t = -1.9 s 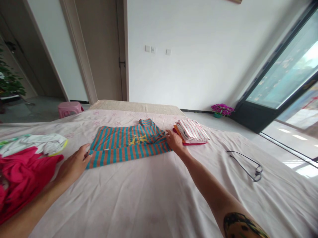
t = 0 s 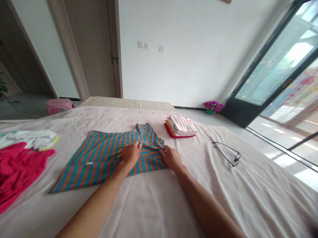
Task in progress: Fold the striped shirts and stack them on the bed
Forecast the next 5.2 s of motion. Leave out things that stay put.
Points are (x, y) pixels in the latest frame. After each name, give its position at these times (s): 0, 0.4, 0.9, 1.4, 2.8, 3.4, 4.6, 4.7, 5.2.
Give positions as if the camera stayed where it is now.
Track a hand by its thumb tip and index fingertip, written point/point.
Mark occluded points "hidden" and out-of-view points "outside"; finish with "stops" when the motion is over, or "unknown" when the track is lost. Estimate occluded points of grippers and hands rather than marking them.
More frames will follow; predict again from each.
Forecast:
left hand: (140, 144)/(138, 147) (140, 147)/(138, 148) (140, 146)/(138, 148) (142, 146)/(142, 145) (149, 159)/(155, 152) (99, 171)/(103, 156) (96, 134)/(103, 133) (95, 133)/(101, 132) (93, 127)/(94, 127)
right hand: (162, 150)/(163, 152) (161, 143)/(158, 142) (160, 143)/(158, 142) (164, 142)/(163, 142) (154, 148)/(153, 140) (147, 159)/(147, 148) (147, 152)/(148, 143) (147, 151)/(148, 143) (148, 148)/(147, 142)

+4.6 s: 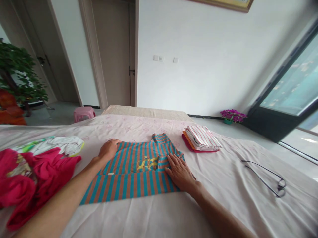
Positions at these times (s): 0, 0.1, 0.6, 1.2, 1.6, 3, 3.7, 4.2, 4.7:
left hand: (116, 144)/(122, 142) (115, 143)/(120, 141) (114, 136)/(114, 136) (119, 140)/(115, 142) (116, 136)/(115, 138) (106, 157)/(104, 156) (106, 163)/(104, 166) (110, 151)/(105, 156) (103, 149)/(102, 152)
right hand: (167, 168)/(167, 157) (167, 167)/(167, 156) (168, 164)/(166, 155) (172, 144)/(171, 144) (166, 136)/(168, 137) (182, 160)/(175, 157) (177, 171)/(173, 174) (181, 154)/(180, 155) (178, 153)/(179, 153)

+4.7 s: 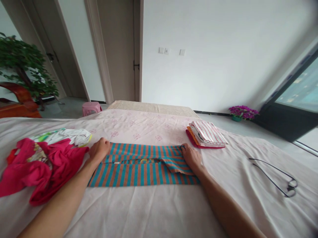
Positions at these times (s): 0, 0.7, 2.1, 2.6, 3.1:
teal and orange striped shirt: (144, 163) (143, 165) (143, 165) (129, 114) (138, 157)
right hand: (182, 147)/(182, 147) (187, 148)/(186, 146) (183, 152)/(184, 154) (188, 109)/(184, 111) (181, 135)/(181, 136)

